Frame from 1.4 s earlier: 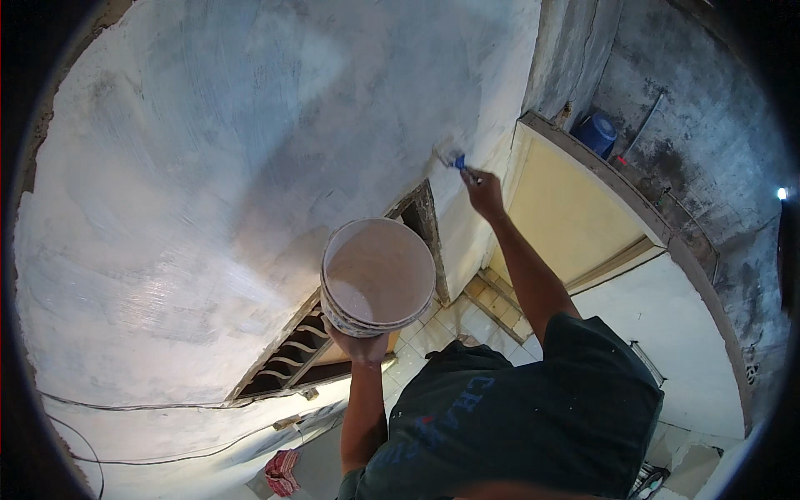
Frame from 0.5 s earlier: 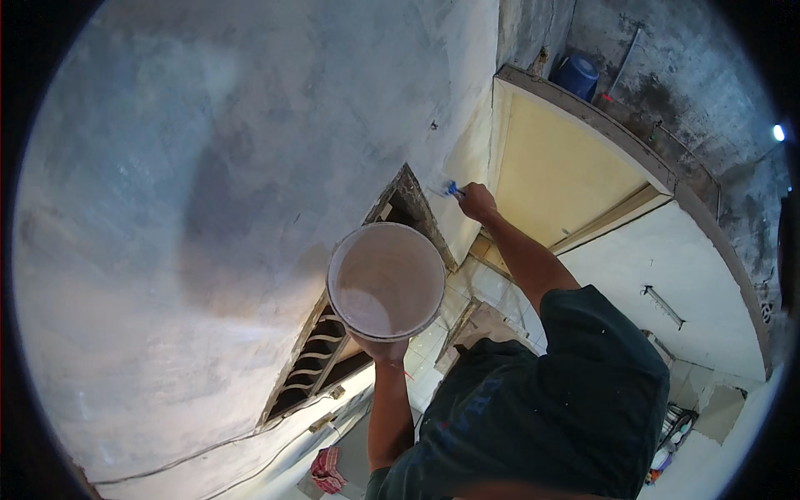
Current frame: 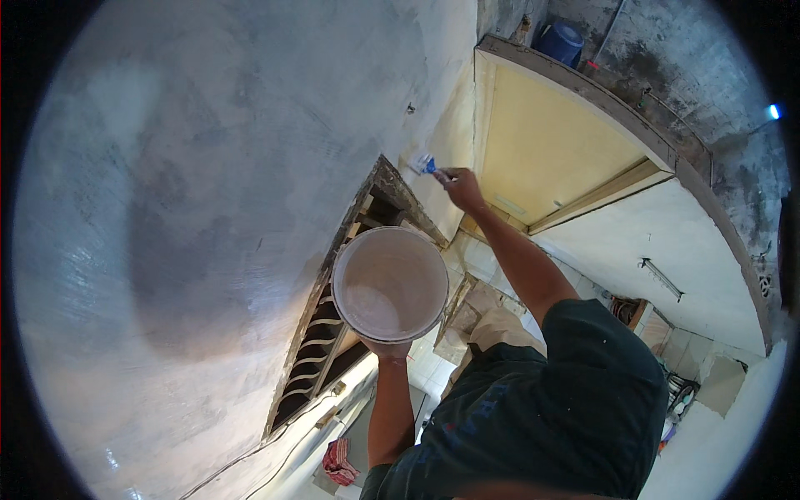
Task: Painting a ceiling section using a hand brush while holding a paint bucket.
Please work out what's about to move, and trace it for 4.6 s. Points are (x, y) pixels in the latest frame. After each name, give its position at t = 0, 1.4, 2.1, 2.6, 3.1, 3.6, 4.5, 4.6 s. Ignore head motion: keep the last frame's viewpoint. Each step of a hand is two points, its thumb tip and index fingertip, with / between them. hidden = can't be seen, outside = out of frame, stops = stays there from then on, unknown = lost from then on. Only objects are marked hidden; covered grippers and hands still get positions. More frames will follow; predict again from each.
white plastic paint bucket: (390, 284) (377, 243) (340, 256) (315, 294) (306, 340) (287, 313) (260, 299) (252, 322)
blue-handled paintbrush: (429, 166) (401, 276) (324, 208) outside hidden outside hidden hidden
left hand: (354, 315)/(376, 290) (301, 296)/(313, 254) (288, 327)/(304, 276) (271, 366)/(288, 301) (313, 409)/(281, 333) (266, 395)/(274, 314) (248, 374)/(284, 304) (256, 398)/(281, 319)
right hand: (435, 174)/(439, 172) (443, 267)/(434, 262) (403, 230)/(362, 179) outside unknown

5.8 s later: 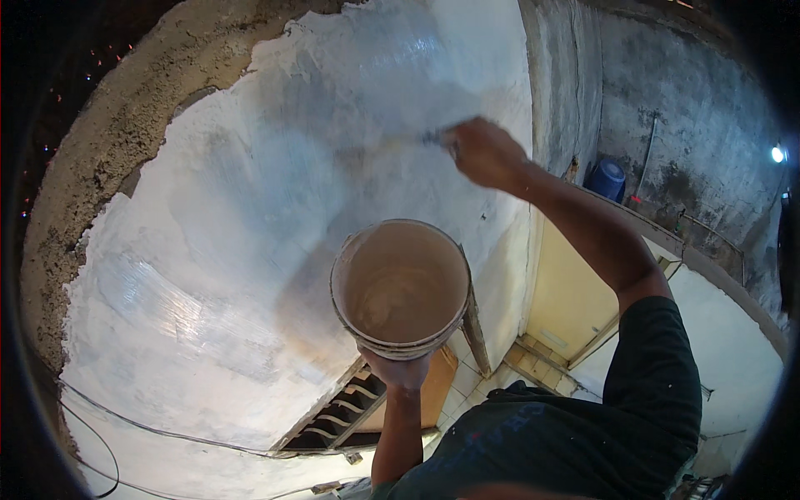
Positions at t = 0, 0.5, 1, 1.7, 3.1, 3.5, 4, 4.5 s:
white plastic paint bucket: (400, 287) (439, 290) (443, 281) (411, 269) (394, 282) (384, 293) (387, 298) (393, 295)
blue-handled paintbrush: (429, 137) (464, 292) (462, 294) (425, 173) (379, 89) (406, 182) (404, 92) (417, 128)
left hand: (362, 331)/(386, 297) (365, 327)/(390, 292) (368, 323)/(392, 290) (357, 327)/(384, 288) (346, 339)/(376, 296) (342, 343)/(369, 301) (349, 348)/(376, 307) (348, 346)/(378, 305)
right hand: (460, 150)/(455, 146) (500, 279)/(495, 273) (488, 282)/(478, 279) (460, 193)/(448, 189) (420, 87)/(404, 84) (440, 184)/(426, 177) (447, 124)/(422, 104) (451, 142)/(441, 136)

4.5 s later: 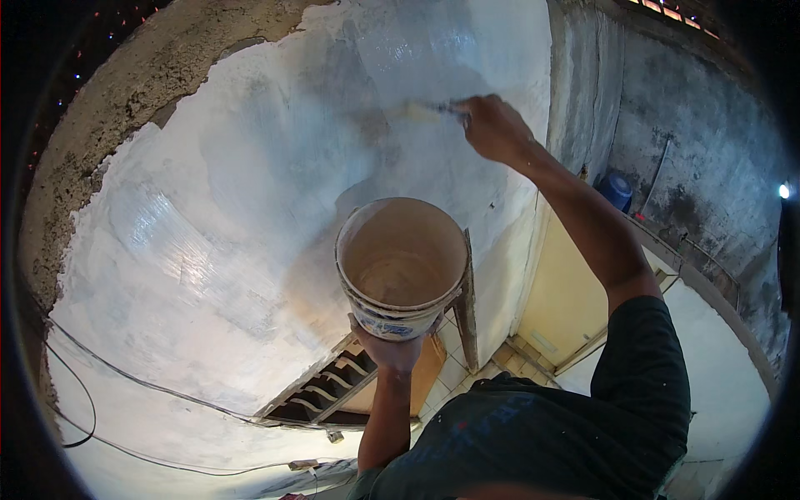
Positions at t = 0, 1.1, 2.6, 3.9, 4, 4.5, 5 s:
white plastic paint bucket: (401, 265) (408, 268) (391, 296) (387, 304) (385, 304) (389, 306) (392, 306)
blue-handled paintbrush: (442, 109) (463, 214) (461, 248) (463, 251) (467, 252) (467, 233) (466, 170)
left hand: (351, 311)/(384, 275) (363, 309)/(393, 278) (351, 334)/(383, 302) (356, 347)/(384, 312) (357, 345)/(383, 312) (358, 345)/(390, 312) (361, 346)/(391, 313)
right hand: (473, 125)/(463, 119) (484, 218)/(480, 211) (481, 251)/(474, 247) (480, 256)/(474, 251) (482, 252)/(478, 250) (486, 247)/(475, 238) (484, 195)/(480, 186)

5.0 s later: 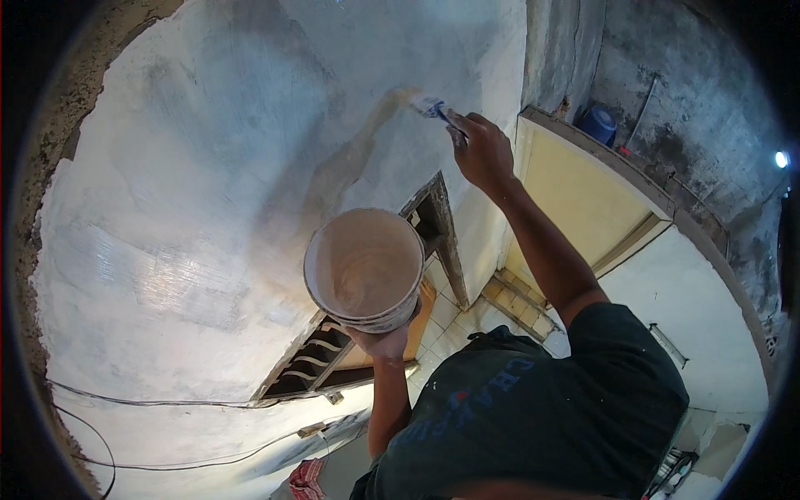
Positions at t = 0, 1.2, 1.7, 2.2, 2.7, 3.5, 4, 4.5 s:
white plastic paint bucket: (364, 269) (392, 255) (377, 222) (363, 203) (346, 209) (348, 210) (354, 211) (355, 217)
blue-handled paintbrush: (432, 109) (406, 263) (367, 180) outside (335, 45) (369, 37) outside outside
left hand: (337, 317)/(365, 276) (309, 293)/(330, 254) (297, 279)/(320, 237) (292, 277)/(323, 228) (279, 297)/(307, 239) (280, 292)/(316, 234) (282, 288)/(320, 229) (318, 293)/(322, 232)
right hand: (455, 136)/(451, 125) (436, 250)/(428, 248) (422, 170)/(389, 159) outside (384, 31)/(369, 27) (416, 2)/(409, 4) outside outside

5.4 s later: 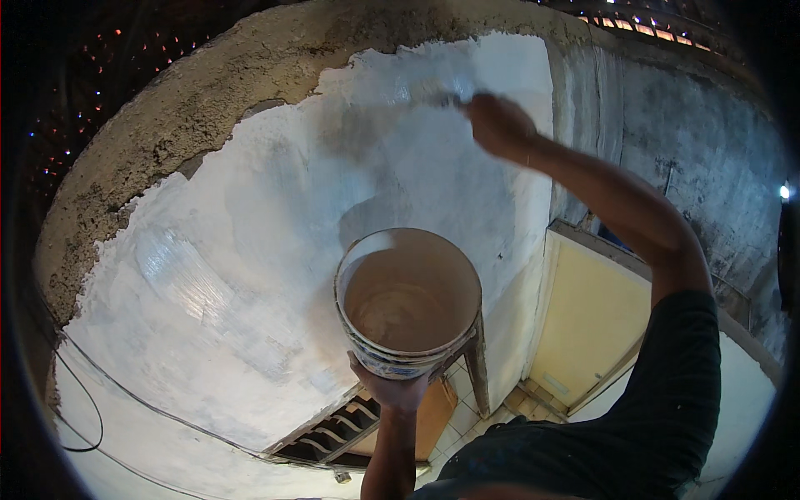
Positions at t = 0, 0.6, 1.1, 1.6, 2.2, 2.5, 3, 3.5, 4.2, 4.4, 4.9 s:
white plastic paint bucket: (407, 303) (408, 301) (398, 304) (388, 325) (386, 346) stops
blue-handled paintbrush: (449, 100) (446, 50) (461, 166) (411, 191) (373, 131) (419, 261) (417, 228) (406, 166) (417, 225) (450, 303) (427, 216)
right hand: (477, 117)/(465, 110) (485, 86)/(467, 74) (493, 167)/(486, 164) (444, 219)/(434, 207) (418, 161)/(397, 138) (449, 252)/(446, 250) (440, 251)/(429, 229) (443, 207)/(431, 182) (446, 252)/(434, 227) (468, 300)/(461, 290) (456, 245)/(443, 222)

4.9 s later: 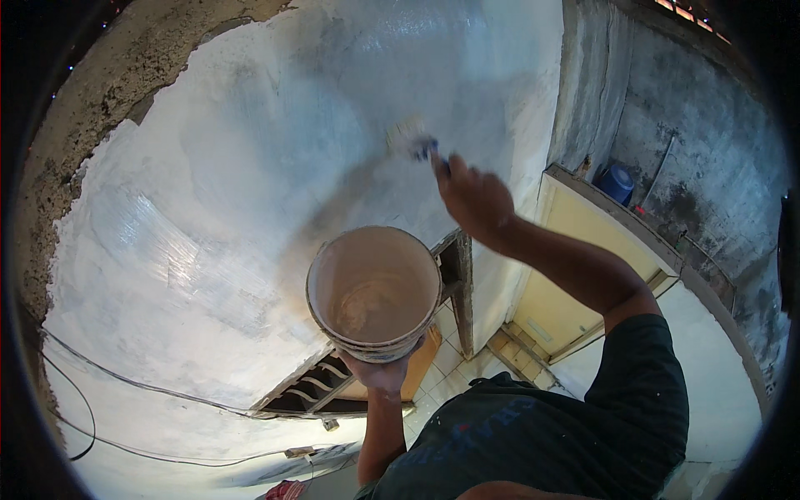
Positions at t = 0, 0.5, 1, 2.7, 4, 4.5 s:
white plastic paint bucket: (374, 292) (376, 293) (368, 308) (328, 400) (311, 382) (318, 378)
blue-handled paintbrush: (424, 147) (422, 63) (448, 236) (345, 392) (370, 272) (360, 247)
left hand: (333, 338)/(365, 298) (338, 338)/(358, 297) (329, 357)/(357, 320) (292, 455)/(285, 423) (293, 438)/(289, 409) (296, 433)/(292, 404)
right hand: (455, 181)/(441, 155) (464, 106)/(447, 81) (469, 245)/(466, 240) (366, 383)/(359, 382) (394, 306)/(383, 292) (381, 266)/(372, 244)

